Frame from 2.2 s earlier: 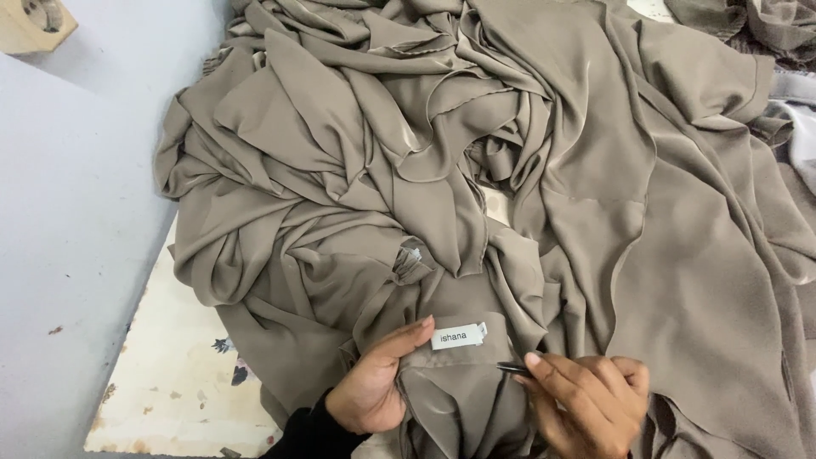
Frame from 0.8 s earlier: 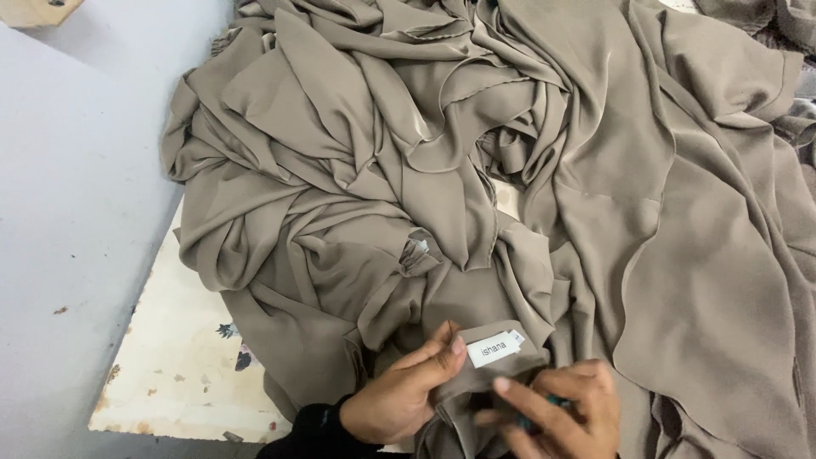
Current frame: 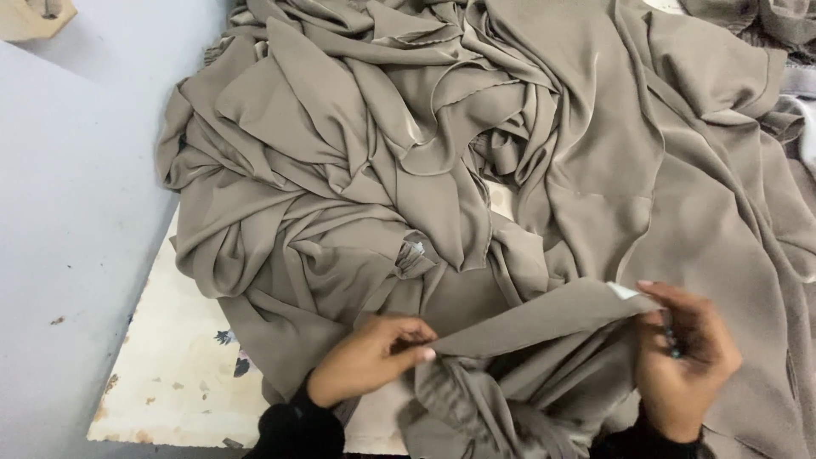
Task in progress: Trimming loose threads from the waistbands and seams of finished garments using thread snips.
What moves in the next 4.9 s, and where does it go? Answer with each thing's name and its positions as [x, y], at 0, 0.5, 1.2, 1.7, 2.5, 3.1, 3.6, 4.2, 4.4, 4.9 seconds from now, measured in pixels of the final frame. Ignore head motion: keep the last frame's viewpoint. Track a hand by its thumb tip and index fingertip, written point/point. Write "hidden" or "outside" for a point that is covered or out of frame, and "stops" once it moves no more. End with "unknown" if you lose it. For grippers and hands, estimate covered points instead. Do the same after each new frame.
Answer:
teal-handled thread snips: [671, 338] [605, 320] [599, 328] [540, 355] [524, 369] [560, 362] [596, 331] [496, 363] stops
taupe garment with elastic waistband and white label: [523, 376] [493, 362] [488, 370] [472, 392] [468, 404] [494, 386] [500, 384] [471, 389] [466, 392] [464, 393]
left hand: [434, 354]/[437, 349] [410, 339]/[444, 313] [419, 325]/[417, 306] [434, 347]/[439, 351] [455, 371]/[455, 367] [450, 385]/[451, 336] [435, 375]/[451, 369] [464, 361]/[450, 368] [466, 368]/[451, 370] [467, 365]/[450, 363]
right hand: [661, 312]/[653, 293] [598, 315]/[596, 288] [573, 314]/[571, 306] [522, 359]/[531, 342] [498, 374]/[518, 350] [582, 337]/[561, 317] [601, 308]/[593, 299] [480, 362]/[498, 353] [474, 361]/[490, 358] [480, 358]/[490, 363]

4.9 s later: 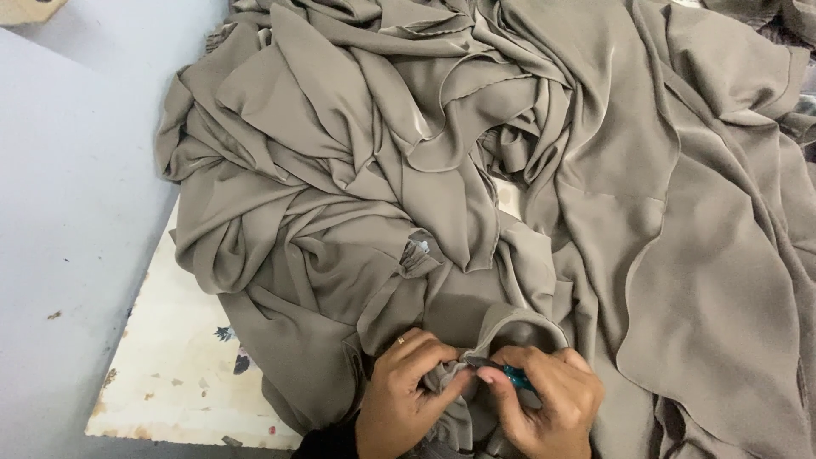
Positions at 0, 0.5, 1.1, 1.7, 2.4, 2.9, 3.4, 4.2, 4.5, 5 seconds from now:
teal-handled thread snips: [504, 371] [500, 364] [510, 375] [518, 374] [490, 382] [494, 383] [533, 397] [539, 413] [510, 387] [503, 387]
taupe garment with elastic waistband and white label: [469, 398] [469, 396] [472, 391] [459, 399] [453, 413] [455, 413] [471, 404] stops
left hand: [473, 369]/[456, 366] [454, 340]/[463, 338] [445, 359]/[445, 350] [438, 400]/[402, 386] [431, 406]/[402, 393] [446, 403]/[407, 391] [488, 414]/[467, 344] [438, 352]/[443, 370] [440, 358]/[447, 380] [438, 359]/[449, 382]
right hand: [488, 364]/[498, 369] [487, 360]/[521, 363] [529, 346]/[503, 337] [493, 400]/[506, 359] [470, 388]/[497, 369] [479, 390]/[499, 372] [541, 389]/[510, 351] [515, 426]/[532, 389] [496, 393]/[523, 374] [495, 390]/[519, 378]

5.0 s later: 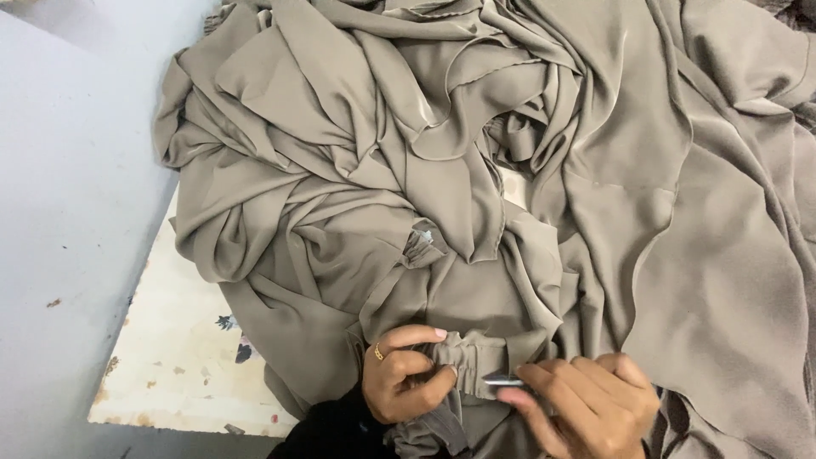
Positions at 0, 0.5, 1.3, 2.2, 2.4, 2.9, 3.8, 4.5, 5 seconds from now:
teal-handled thread snips: [509, 381] [511, 395] [531, 374] [525, 371] [520, 371] [603, 335] [511, 331] [496, 352] [496, 349]
taupe garment with elastic waistband and white label: [469, 398] [468, 397] [482, 402] [481, 401] [480, 401] [501, 391] [481, 381] [474, 385] [471, 386]
left hand: [441, 352]/[453, 376] [440, 347]/[453, 372] [432, 383]/[460, 399] [442, 382]/[462, 395] [434, 384]/[463, 396] [475, 362]/[452, 363] [455, 318]/[470, 328] [462, 322]/[477, 327] [460, 320]/[469, 322]
right hand: [501, 384]/[524, 372] [496, 389]/[525, 376] [509, 373]/[520, 366] [502, 363]/[521, 365] [497, 366]/[519, 364] [589, 348]/[571, 301] [515, 327]/[518, 316] [496, 355]/[501, 336] [492, 356]/[497, 337]

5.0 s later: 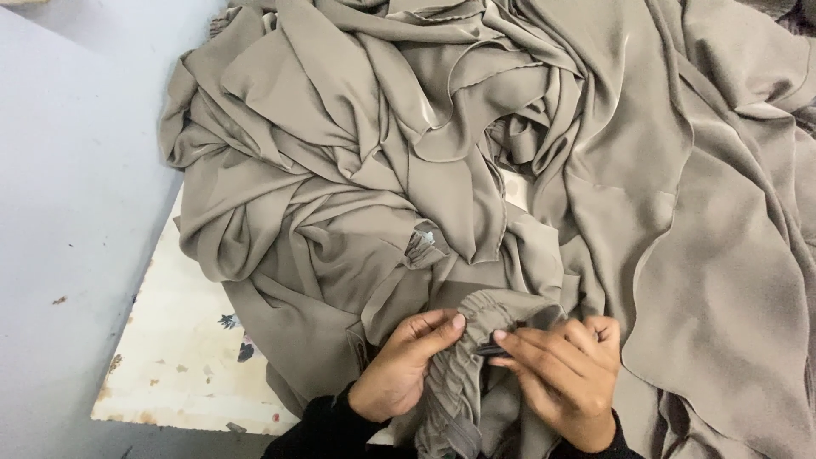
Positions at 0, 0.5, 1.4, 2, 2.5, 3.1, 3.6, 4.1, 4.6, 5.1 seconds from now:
teal-handled thread snips: [496, 349] [520, 410] [527, 354] [496, 370] [575, 356] [546, 384] [562, 398] [519, 358] [570, 393] [546, 359]
taupe garment with elastic waistband and white label: [472, 386] [475, 375] [457, 371] [436, 374] [465, 380] [471, 377] [475, 377] [480, 383] [487, 386] [490, 388]
left hand: [460, 321]/[470, 322] [454, 383]/[473, 280] [382, 288]/[377, 246] [379, 252]/[405, 251] [490, 372]/[492, 334] [515, 368]/[484, 347] [491, 350]/[479, 332] [485, 349]/[482, 337] [506, 373]/[495, 353] [489, 368]/[492, 346]
right hand: [493, 356]/[498, 337] [472, 391]/[478, 369] [468, 352]/[493, 345] [448, 383]/[468, 385] [526, 346]/[519, 346] [491, 361]/[506, 333] [510, 421]/[537, 367] [516, 358]/[517, 347] [539, 373]/[528, 372] [547, 366]/[551, 344]

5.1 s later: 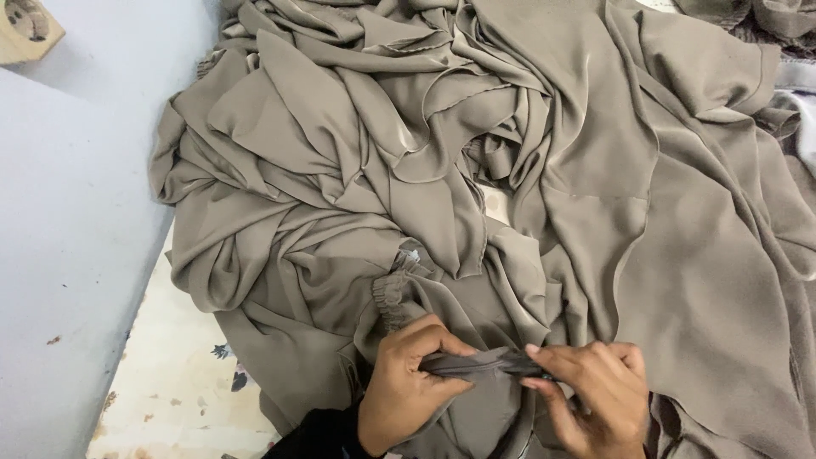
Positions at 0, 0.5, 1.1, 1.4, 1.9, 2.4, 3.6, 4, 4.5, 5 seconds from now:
teal-handled thread snips: [525, 366] [512, 369] [511, 371] [543, 374] [546, 369] [556, 322] [508, 404] [504, 408] [498, 411] [525, 419]
taupe garment with elastic waistband and white label: [474, 398] [473, 399] [471, 401] [470, 399] [456, 394] [466, 395] [459, 406] [456, 411] [449, 420] [455, 424]
left hand: [474, 378]/[474, 356] [477, 377]/[469, 358] [472, 379]/[467, 358] [468, 377]/[462, 359] [439, 342]/[461, 362] [463, 356]/[433, 385] [464, 366]/[444, 405] [462, 368]/[451, 408] [456, 374]/[444, 412] [460, 376]/[439, 417]
right hand: [527, 373]/[530, 350] [514, 374]/[517, 359] [509, 375]/[515, 357] [529, 384]/[553, 358] [525, 352]/[511, 364] [563, 287]/[575, 312] [481, 387]/[524, 400] [477, 389]/[522, 405] [476, 392]/[515, 406] [469, 417]/[531, 385]

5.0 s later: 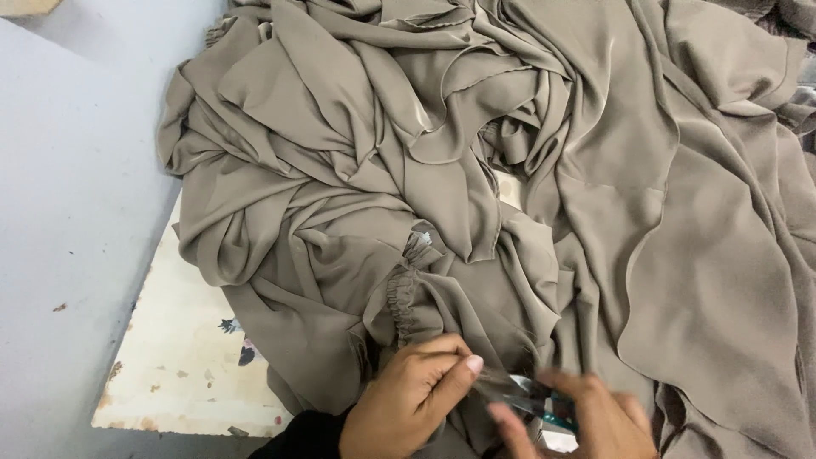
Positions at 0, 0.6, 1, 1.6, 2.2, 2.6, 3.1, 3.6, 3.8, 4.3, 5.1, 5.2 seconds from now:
teal-handled thread snips: [538, 403] [537, 390] [562, 375] [519, 385] [570, 337] [591, 329] [534, 372] [527, 371] [552, 365] [512, 379] [527, 365] [557, 385]
taupe garment with elastic waistband and white label: [469, 405] [480, 404] [471, 394] [454, 393] [468, 376] [467, 369] [470, 371] [469, 371] [468, 372] [455, 389] [474, 389] [483, 387]
left hand: [476, 358]/[452, 398] [479, 359]/[487, 383] [456, 336]/[493, 357] [457, 367]/[458, 347] [495, 374]/[485, 346] [487, 368]/[457, 354] [488, 368]/[446, 368] [492, 370]/[444, 368] [490, 367]/[438, 365] [446, 328]/[462, 339] [478, 318]/[463, 339] [478, 328]/[499, 330]
right hand: [482, 399]/[545, 370] [500, 373]/[484, 367] [510, 388]/[512, 336] [482, 376]/[475, 383] [563, 299]/[561, 317] [562, 318]/[581, 289] [507, 363]/[515, 371] [506, 355]/[522, 363] [531, 358]/[534, 357] [459, 390]/[470, 355] [509, 344]/[515, 313] [535, 355]/[522, 339]

